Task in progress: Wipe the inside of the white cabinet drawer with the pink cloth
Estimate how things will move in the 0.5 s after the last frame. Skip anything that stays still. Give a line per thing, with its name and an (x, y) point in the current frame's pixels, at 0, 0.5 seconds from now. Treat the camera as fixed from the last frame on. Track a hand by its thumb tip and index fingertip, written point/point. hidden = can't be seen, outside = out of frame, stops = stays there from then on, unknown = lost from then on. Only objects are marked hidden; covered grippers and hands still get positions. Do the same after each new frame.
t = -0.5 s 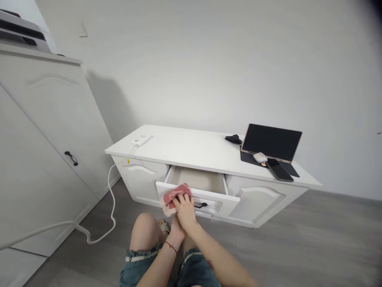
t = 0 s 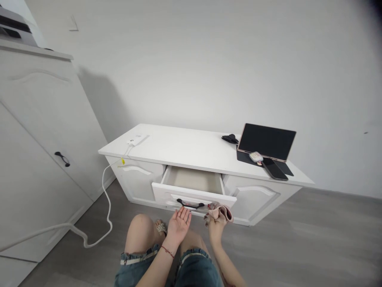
left hand: (178, 210)/(181, 205) (169, 233)/(169, 231)

